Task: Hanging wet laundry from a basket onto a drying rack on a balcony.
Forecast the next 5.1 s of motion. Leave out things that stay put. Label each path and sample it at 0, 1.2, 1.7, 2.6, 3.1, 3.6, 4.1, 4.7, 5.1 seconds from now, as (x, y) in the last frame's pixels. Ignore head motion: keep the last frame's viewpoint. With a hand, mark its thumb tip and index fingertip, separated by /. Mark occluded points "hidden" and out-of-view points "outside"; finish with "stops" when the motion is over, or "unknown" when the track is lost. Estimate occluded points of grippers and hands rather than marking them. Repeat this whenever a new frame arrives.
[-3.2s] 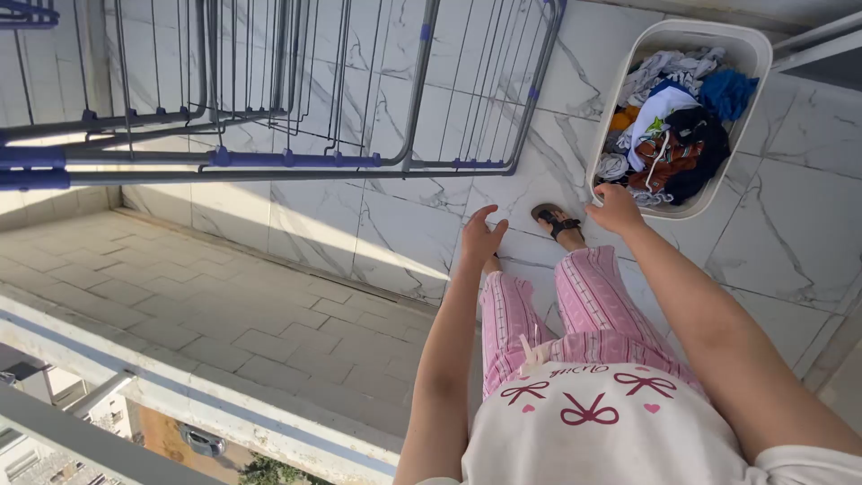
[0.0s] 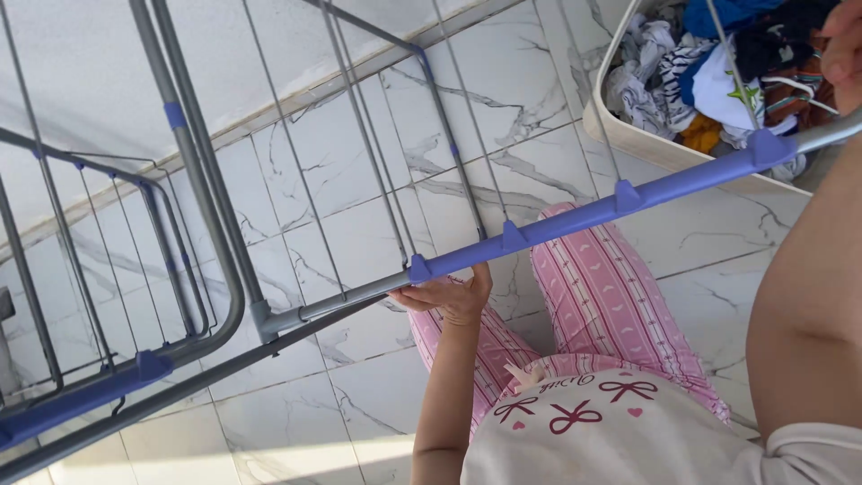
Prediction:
grey and purple drying rack: (269, 216) (257, 141) stops
white T-shirt with blue sleeves and shark print: (725, 84) outside outside hidden outside hidden outside outside outside
left hand: (466, 255)/(419, 280) outside outside outside outside outside (635, 23)/(626, 40) (642, 27)/(627, 37) (651, 35)/(641, 5)

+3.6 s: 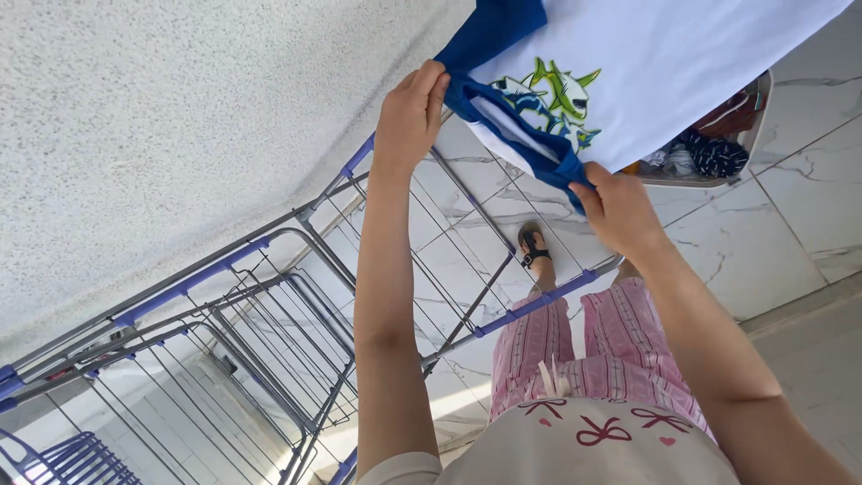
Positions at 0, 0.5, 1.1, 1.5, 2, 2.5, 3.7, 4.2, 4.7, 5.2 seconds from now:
white T-shirt with blue sleeves and shark print: (606, 74) (498, 142) (479, 130) (475, 82) (488, 98) (539, 143) stops
navy and white striped shirt: (587, 142) (587, 142) (587, 142) (587, 142) (587, 142) (578, 161) outside (791, 233) (825, 161) outside
left hand: (448, 76)/(443, 78) (449, 118)/(454, 127) (457, 113)/(456, 120) (466, 115)/(444, 103) (479, 171)/(495, 165) (498, 164)/(472, 137) (748, 223)/(810, 154) (848, 195)/outside (649, 100)/(657, 79) (681, 117)/(718, 101)
right hand: (573, 186)/(584, 181) (529, 205)/(519, 187) (534, 186)/(544, 186) (512, 192)/(522, 165) (524, 202)/(519, 179) (571, 198)/(573, 179) (841, 236)/outside (842, 208)/outside outside outside

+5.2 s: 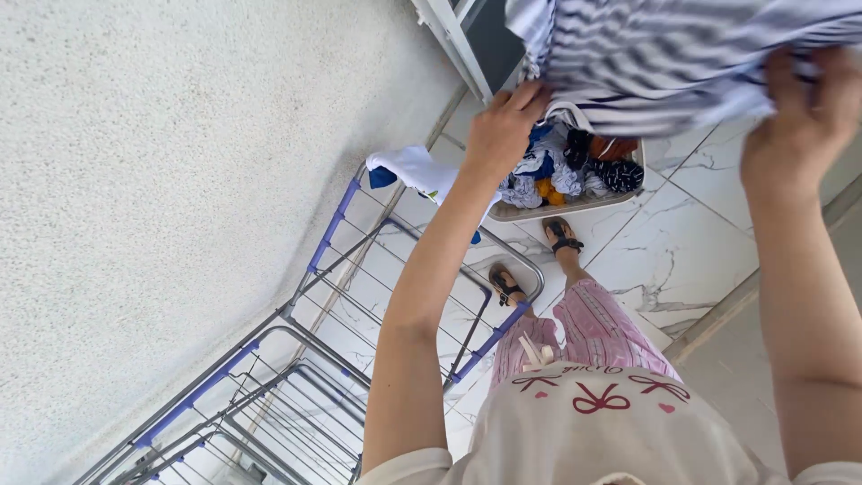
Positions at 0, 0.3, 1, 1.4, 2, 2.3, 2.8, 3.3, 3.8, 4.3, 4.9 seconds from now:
navy and white striped shirt: (667, 61) (620, 165) (450, 130) (365, 199) (440, 223) (428, 200) (430, 215) (453, 214) (399, 207) stops
plain blue T-shirt: (510, 123) (510, 123) (510, 123) (510, 123) (510, 123) (510, 123) (510, 123) (510, 123) (510, 123) (498, 138) (508, 162)
left hand: (522, 114)/(543, 96) (533, 146)/(529, 137) (244, 129)/(251, 112) (193, 145)/(218, 139) (388, 202)/(394, 180) (375, 173)/(372, 148) (362, 199)/(366, 179) (425, 188)/(410, 161) (463, 190)/(452, 178) (449, 198)/(437, 185) (483, 157)/(498, 146)
right hand: (775, 84)/(783, 48) (723, 146)/(724, 128) (636, 144)/(613, 112) (503, 241)/(475, 232) (522, 272)/(509, 256) (543, 255)/(535, 235) (516, 267)/(506, 258) (505, 230)/(505, 237) (538, 187)/(537, 193) (510, 142)/(515, 137) (579, 209)/(560, 205)

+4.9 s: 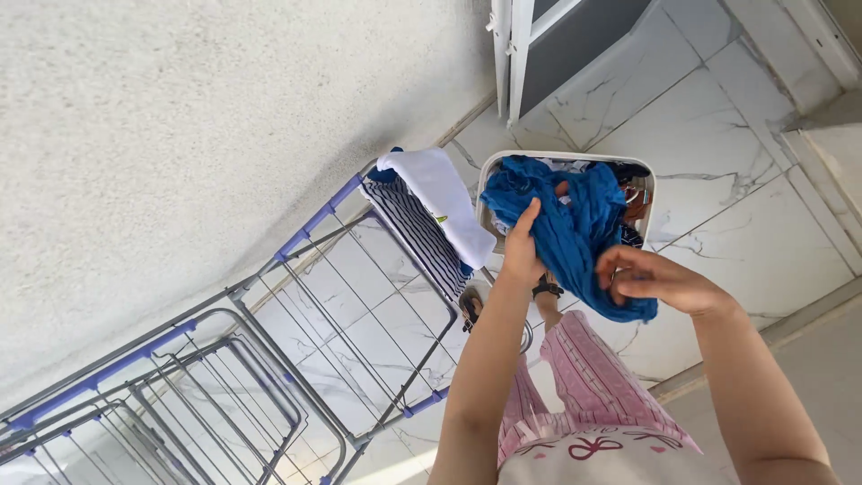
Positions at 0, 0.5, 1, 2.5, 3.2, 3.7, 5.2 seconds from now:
plain blue T-shirt: (572, 226) (586, 201) (540, 299) (635, 150) (617, 248) (592, 255) (512, 235)
left hand: (535, 204)/(549, 193) (455, 209)/(459, 213) (609, 233)/(558, 250) (456, 128)/(473, 105) (528, 175)/(551, 170) (492, 220)/(496, 222) (512, 218)/(506, 218)
right hand: (636, 304)/(609, 287) (765, 191)/(778, 184) (590, 236)/(584, 206) (792, 154)/(793, 135) (760, 269)/(745, 242) (626, 352)/(628, 346) (546, 226)/(551, 215)

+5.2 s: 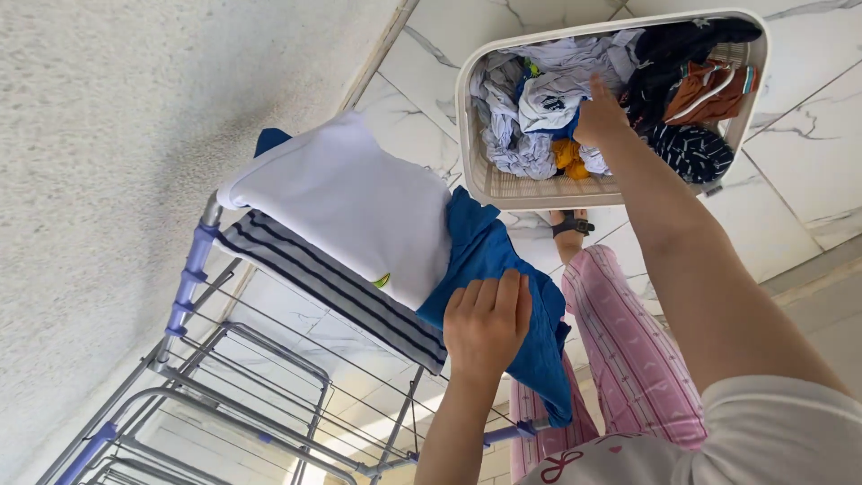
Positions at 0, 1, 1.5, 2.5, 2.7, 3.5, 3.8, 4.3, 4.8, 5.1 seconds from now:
grey underwear: (593, 65) outside outside outside outside (610, 395) (571, 259) (628, 404) (580, 333) (557, 322)
left hand: (523, 277)/(510, 280) outside/(710, 458) outside outside outside (550, 349)/(561, 345) (544, 285)/(552, 254) (563, 304)/(567, 289) (546, 386)/(544, 365) (568, 362)/(551, 353)
right hand: (580, 131)/(586, 104) outside outside outside outside (677, 406)/(658, 379) (610, 282)/(610, 270) (683, 425)/(670, 391) (557, 356)/(575, 323) (561, 364)/(574, 365)

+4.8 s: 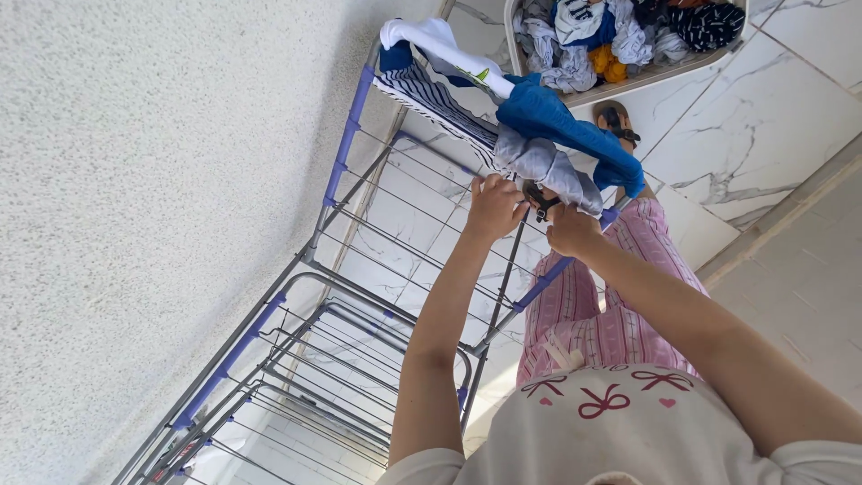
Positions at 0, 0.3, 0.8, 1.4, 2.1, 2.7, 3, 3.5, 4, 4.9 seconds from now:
grey underwear: (548, 168) (532, 165) (466, 173) stops
white undershirt: (632, 44) (632, 44) (632, 44) (558, 46) (500, 204) (449, 247) (522, 180) (430, 257) (536, 153) (671, 163)
left hand: (527, 208)/(525, 195) (546, 202)/(535, 203) (539, 126)/(540, 119) (547, 98)/(523, 74) (431, 190)/(473, 212) (495, 310)/(429, 215) (475, 227)/(498, 223) (500, 261)/(492, 208) (438, 96)/(432, 78) (563, 53)/(571, 45)
right hand: (549, 228)/(562, 205) (550, 229)/(564, 236) (558, 138)/(559, 114) (588, 57)/(588, 19) (536, 173)/(553, 118) (486, 261)/(450, 166) (489, 267)/(502, 140) (528, 225)/(532, 205) (664, 75)/(672, 64) (760, 103)/(779, 54)

